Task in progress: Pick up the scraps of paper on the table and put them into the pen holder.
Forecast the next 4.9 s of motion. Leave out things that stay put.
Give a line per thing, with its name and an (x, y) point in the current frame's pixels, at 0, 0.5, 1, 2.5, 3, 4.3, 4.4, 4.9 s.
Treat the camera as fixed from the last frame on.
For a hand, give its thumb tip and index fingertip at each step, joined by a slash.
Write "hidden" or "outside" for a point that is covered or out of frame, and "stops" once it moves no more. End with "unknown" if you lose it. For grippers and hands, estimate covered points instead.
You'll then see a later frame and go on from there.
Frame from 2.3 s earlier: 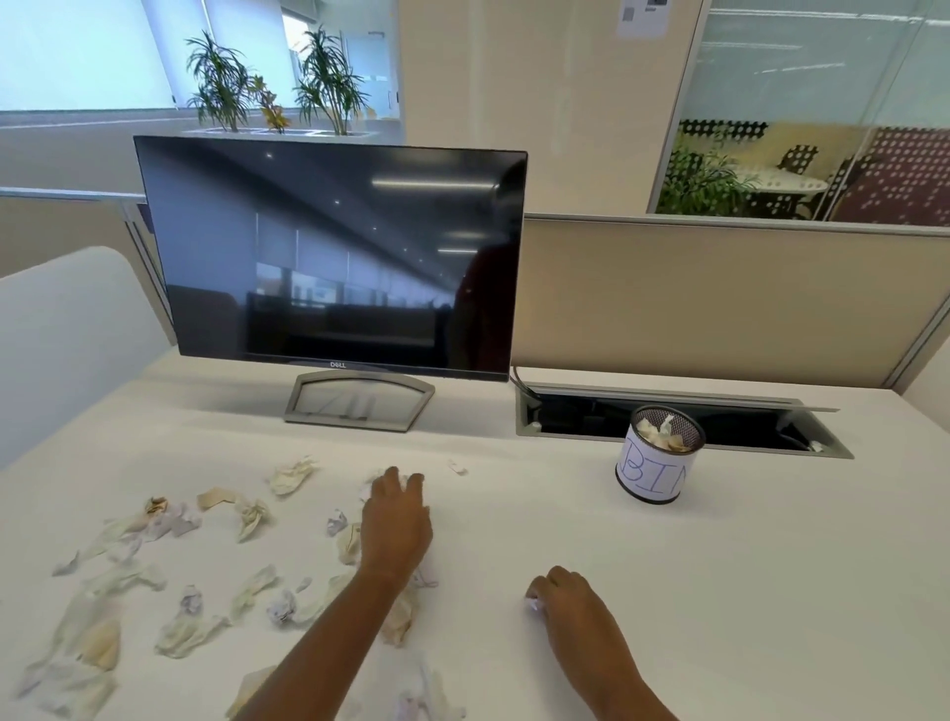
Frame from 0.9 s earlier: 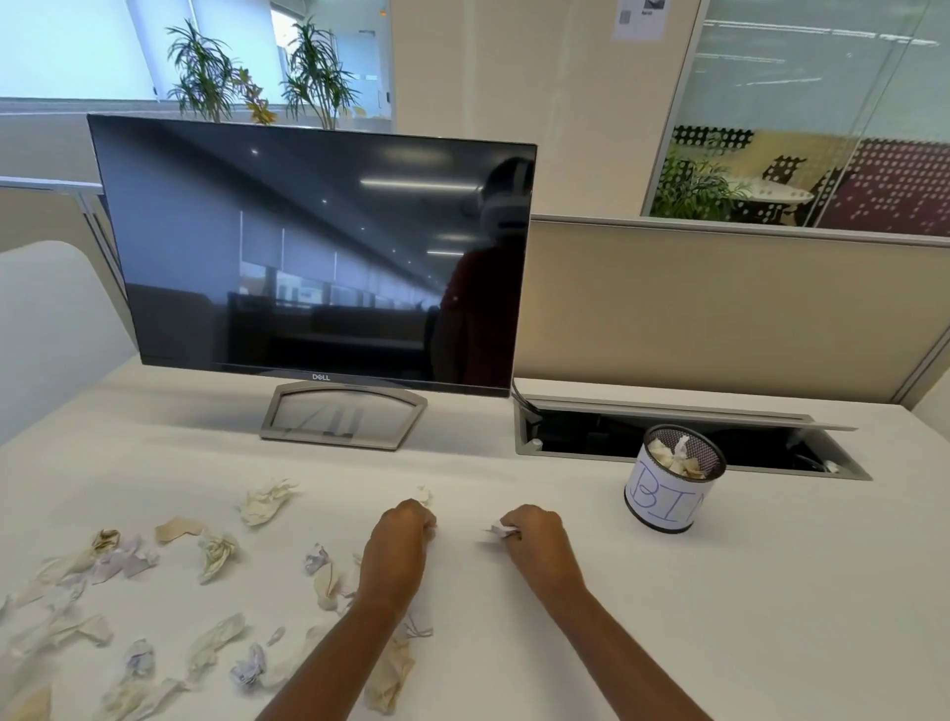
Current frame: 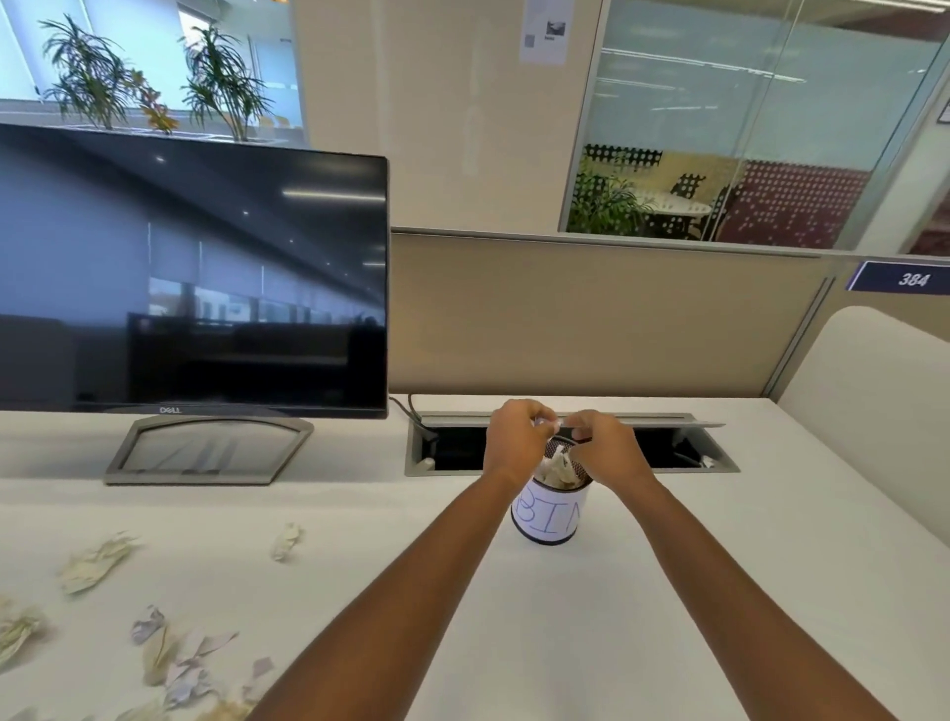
white crumpled paper scrap: (543, 421) (510, 484) (480, 541) hidden hidden hidden hidden hidden
small cream paper scrap: (287, 541) (287, 541) (287, 541) (287, 541) (287, 541) (201, 684) (206, 678) (349, 607)
crumpled tan paper scrap: (226, 712) (226, 712) (226, 712) (226, 712) (226, 712) outside outside (451, 639)
left hand: (553, 419)/(553, 419) (521, 381)/(539, 390) (490, 544)/(482, 521) (362, 521)/(368, 503) (225, 576)/(227, 543) (200, 665)/(230, 661) (196, 662)/(227, 654) (346, 602)/(366, 603)
right hand: (582, 448)/(569, 417) (542, 481)/(542, 436) (506, 478)/(523, 476) (527, 470)/(535, 494) (384, 519)/(391, 518) (295, 704)/(284, 689) (329, 685)/(320, 674) (462, 640)/(448, 645)

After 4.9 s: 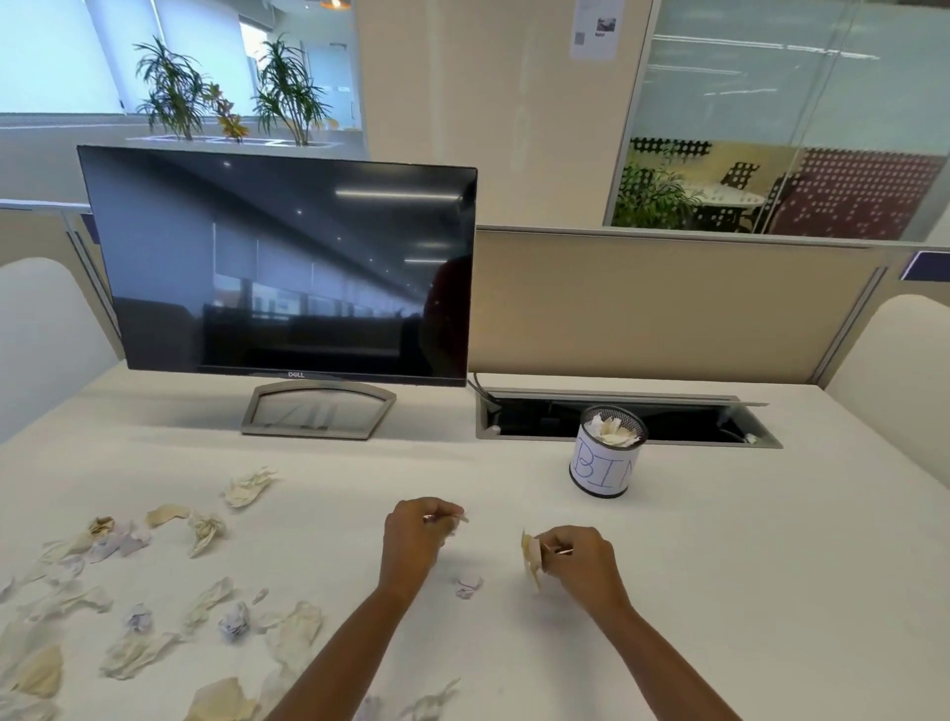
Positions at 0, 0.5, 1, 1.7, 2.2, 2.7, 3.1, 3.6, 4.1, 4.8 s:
small cream paper scrap: (456, 519) (581, 426) hidden hidden hidden hidden hidden hidden hidden hidden
crumpled tan paper scrap: (530, 555) (601, 507) (640, 410) (612, 429) hidden hidden hidden (608, 431) stops
left hand: (446, 522)/(462, 523) (575, 425)/(584, 422) (601, 399)/(618, 395) (610, 428)/(616, 411) (615, 464)/(600, 440) (608, 467)/(590, 455) (606, 463)/(596, 443) (577, 463)/(587, 419) (414, 627)/(407, 566) (441, 698)/(426, 647)
right hand: (538, 556)/(527, 559) (602, 510)/(600, 512) (641, 403)/(642, 408) (625, 414)/(614, 388) (597, 465)/(598, 439) (604, 468)/(610, 459) (621, 461)/(619, 452) (620, 476)/(602, 447) (453, 576)/(440, 535) (537, 655)/(530, 630)

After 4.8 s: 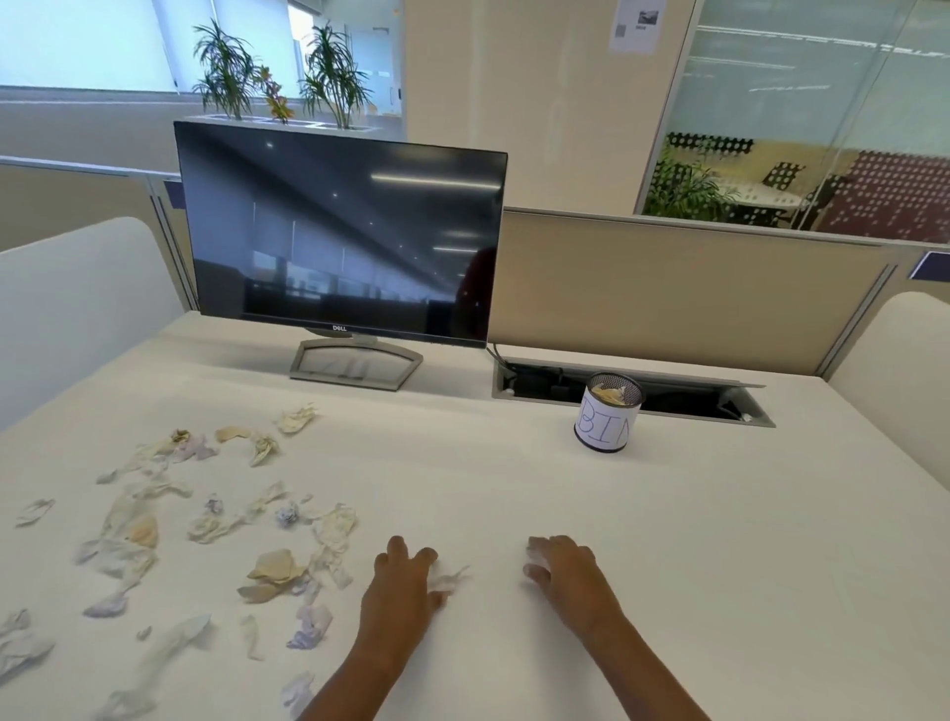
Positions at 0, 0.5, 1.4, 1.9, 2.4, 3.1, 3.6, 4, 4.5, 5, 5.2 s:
twisted off-white paper scrap: (447, 577) (457, 598) hidden hidden hidden hidden hidden hidden hidden hidden hidden
large cream tissue scrap: (335, 531) (335, 531) (335, 531) (335, 531) (401, 506) (563, 466) (645, 387) (619, 380) hidden hidden hidden
left hand: (448, 582)/(439, 547) (431, 591)/(447, 591) (282, 520)/(288, 483) (335, 563)/(314, 489) (370, 521)/(368, 498) (446, 491)/(453, 486) (592, 375)/(595, 383) (610, 379)/(606, 347) (607, 401)/(603, 375) (609, 409)/(606, 395) (611, 409)/(606, 394)
right hand: (529, 561)/(525, 546) (479, 595)/(477, 631) (385, 511)/(375, 505) (331, 533)/(322, 481) (401, 494)/(402, 492) (557, 457)/(556, 459) (643, 386)/(641, 384) (630, 368)/(624, 359) (609, 408)/(605, 382) (601, 425)/(605, 417) (600, 428)/(601, 412)

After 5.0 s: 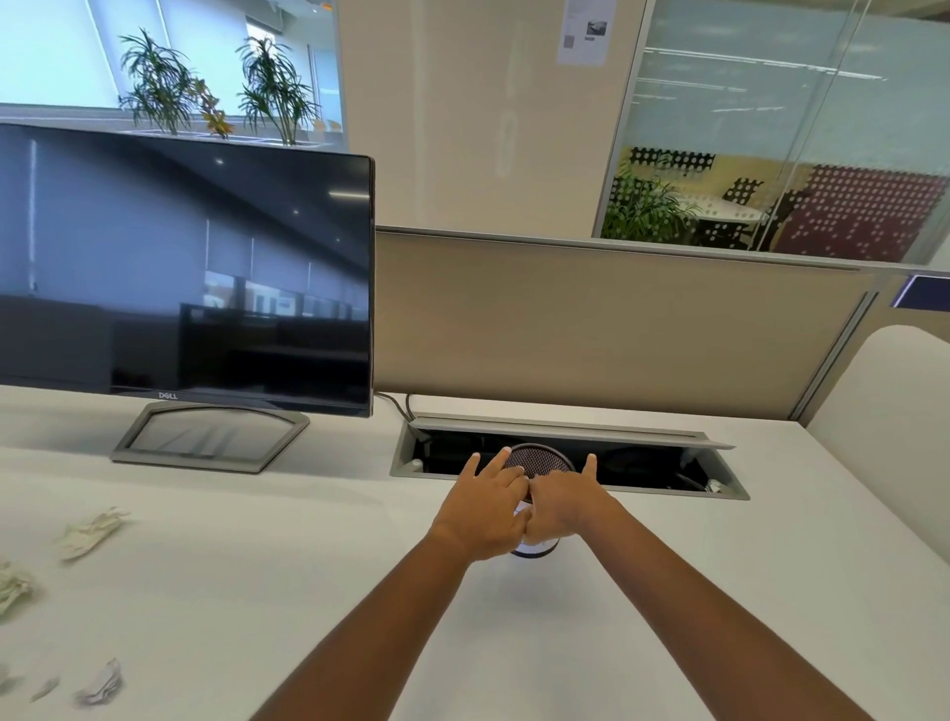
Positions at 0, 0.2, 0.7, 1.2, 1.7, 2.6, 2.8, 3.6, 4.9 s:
left hand: (529, 502)/(529, 477) (532, 503)/(529, 475) (526, 525)/(529, 451) outside/(382, 638) outside outside outside outside outside
right hand: (521, 522)/(530, 504) (520, 525)/(526, 496) (544, 506)/(528, 465) (473, 670)/(437, 616) outside outside outside outside outside

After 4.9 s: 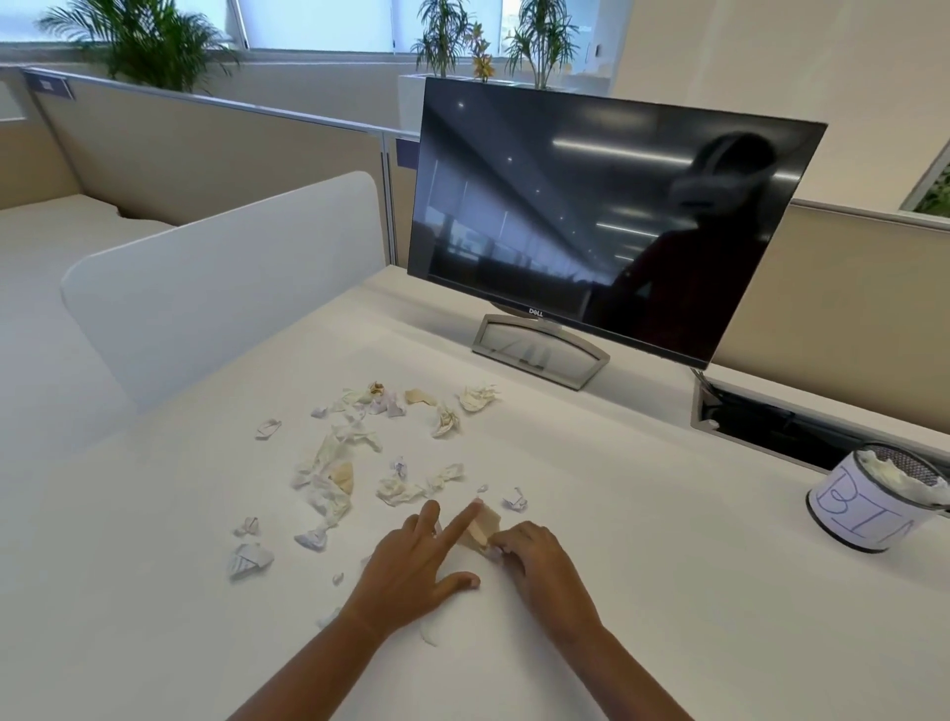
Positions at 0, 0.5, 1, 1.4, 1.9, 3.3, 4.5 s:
bluish-white paper ball: (515, 501) (517, 498) (574, 514) (627, 529) (930, 521) hidden hidden
flat tan paper scrap: (481, 528) (483, 502) (484, 478) (546, 495) (754, 490) (898, 468) hidden
left hand: (489, 608)/(472, 528) (493, 507)/(484, 492) (480, 469)/(489, 480) (536, 471)/(555, 476) (741, 458)/(766, 464) (880, 465)/(884, 455) (882, 521)/(845, 492)
right hand: (503, 541)/(485, 533) (534, 488)/(520, 477) (511, 519)/(511, 521) (614, 531)/(623, 528) (907, 502)/(919, 499) (916, 468)/(906, 456) (872, 520)/(858, 478)

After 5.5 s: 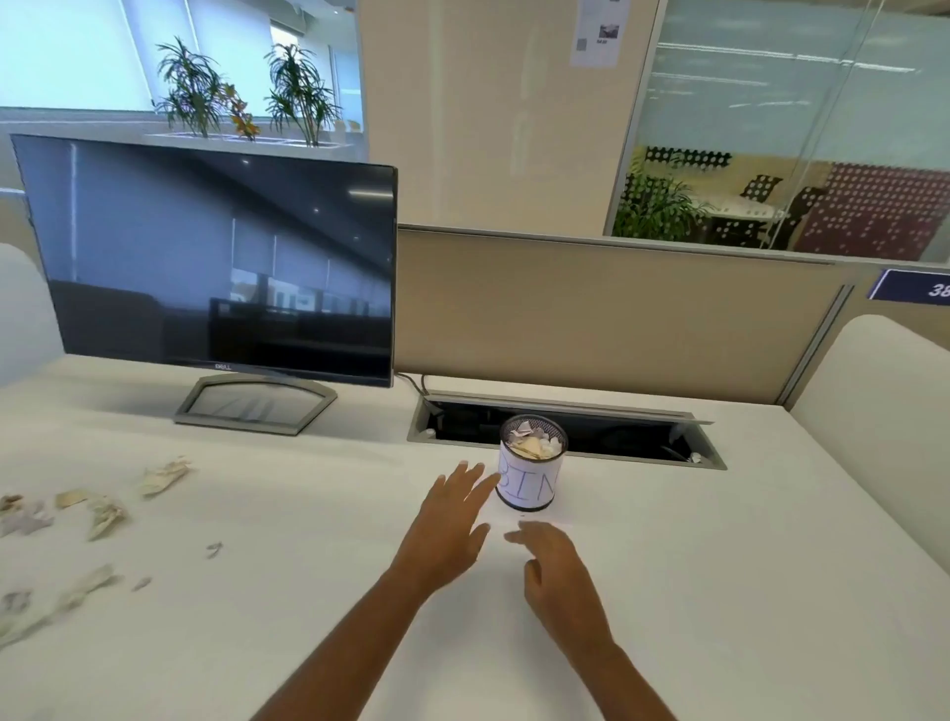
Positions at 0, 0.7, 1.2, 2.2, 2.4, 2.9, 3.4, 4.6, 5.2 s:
cream paper strip: (86, 589) (86, 589) (86, 589) (86, 589) (86, 589) (54, 614) (61, 610) (498, 411) (535, 423)
cream and blue-white paper wad: outside outside outside hidden hidden hidden (54, 631) (492, 433) (530, 439)
left hand: (490, 513)/(495, 460) outside (11, 715)/(36, 720) (32, 628)/outside (65, 608)/(31, 565) (40, 606)/(66, 588) (68, 588)/(82, 583) (501, 402)/(504, 403) (516, 391)/(530, 395)
right hand: (537, 559)/(505, 526) (267, 689)/outside outside/(35, 688) (212, 538)/(233, 524) (128, 550)/(174, 520) (118, 583)/(120, 574) (171, 649)/(161, 631) (543, 424)/(539, 420) (539, 439)/(542, 397)

